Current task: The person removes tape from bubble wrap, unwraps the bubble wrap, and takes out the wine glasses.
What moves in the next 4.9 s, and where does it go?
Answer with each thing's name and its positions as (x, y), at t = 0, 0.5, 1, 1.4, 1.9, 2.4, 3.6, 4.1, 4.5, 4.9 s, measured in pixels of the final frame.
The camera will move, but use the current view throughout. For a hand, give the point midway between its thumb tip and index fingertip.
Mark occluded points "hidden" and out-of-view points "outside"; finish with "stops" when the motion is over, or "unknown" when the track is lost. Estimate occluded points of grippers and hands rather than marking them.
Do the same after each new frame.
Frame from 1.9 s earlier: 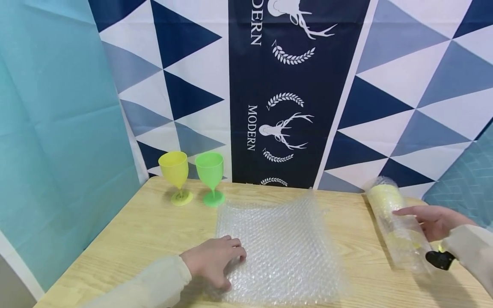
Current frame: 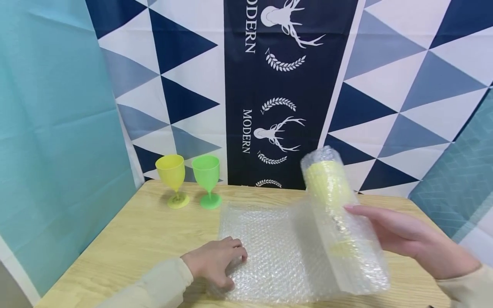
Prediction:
yellow plastic wine glass: hidden (282, 215) (270, 230) (271, 232) stops
bubble wrap sheet: hidden (286, 233) (273, 243) (273, 246) stops
left hand: (246, 275) (248, 276) (248, 276) (249, 276) (249, 273) (262, 243) (276, 243) stops

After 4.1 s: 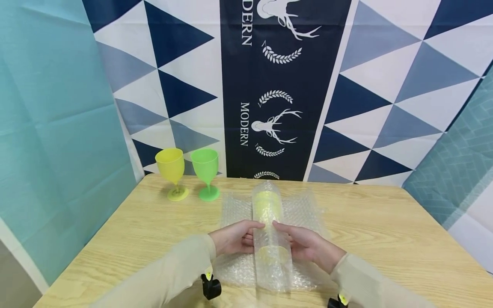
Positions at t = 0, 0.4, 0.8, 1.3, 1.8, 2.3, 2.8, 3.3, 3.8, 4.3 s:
right hand: (279, 228) (288, 223) (288, 205) (284, 197) (279, 191) (271, 197) stops

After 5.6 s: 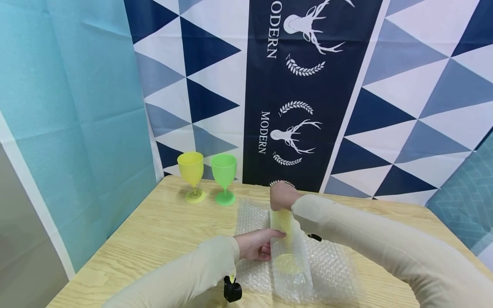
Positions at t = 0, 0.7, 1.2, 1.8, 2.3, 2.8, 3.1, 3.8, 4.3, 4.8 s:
clear tape strip: hidden hidden hidden (288, 206) (294, 208) (283, 202) (284, 203) (286, 205) (288, 206) (299, 210)
right hand: (286, 203) (295, 204) (295, 205) (297, 207) (301, 209) (294, 205) (286, 207) (299, 202) (301, 206) (308, 211)

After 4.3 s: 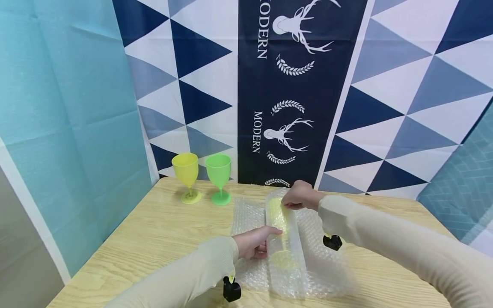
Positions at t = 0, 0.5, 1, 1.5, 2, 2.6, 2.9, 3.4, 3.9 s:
yellow plastic wine glass: (283, 228) (283, 228) (283, 229) (283, 229) (284, 229) (286, 229) (286, 229) (287, 229) (294, 231)
bubble wrap sheet: (285, 241) (286, 241) (293, 243) stops
clear tape strip: (282, 204) (293, 207) (313, 212) (327, 216) (329, 218) (326, 210) (328, 214) (332, 221) (337, 228)
right hand: (295, 204) (302, 208) (323, 214) (338, 218) (343, 219) (331, 209) (317, 215) (315, 235) (326, 252)

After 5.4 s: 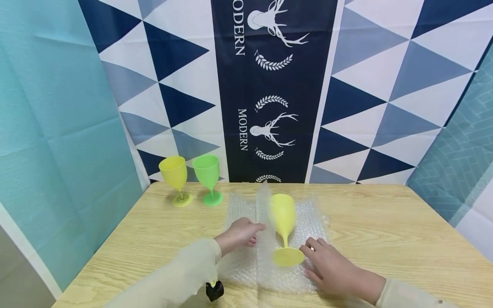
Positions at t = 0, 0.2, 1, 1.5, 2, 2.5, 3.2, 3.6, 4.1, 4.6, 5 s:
left hand: (269, 229) (269, 219) (262, 250) (255, 259) (253, 261) (253, 260) (251, 258) stops

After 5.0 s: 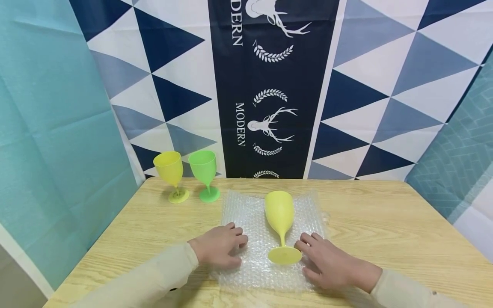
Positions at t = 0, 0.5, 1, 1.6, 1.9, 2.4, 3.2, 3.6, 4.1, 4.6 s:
left hand: (247, 255) (248, 250) (264, 230) (279, 207) (284, 200) (282, 195) (300, 199) stops

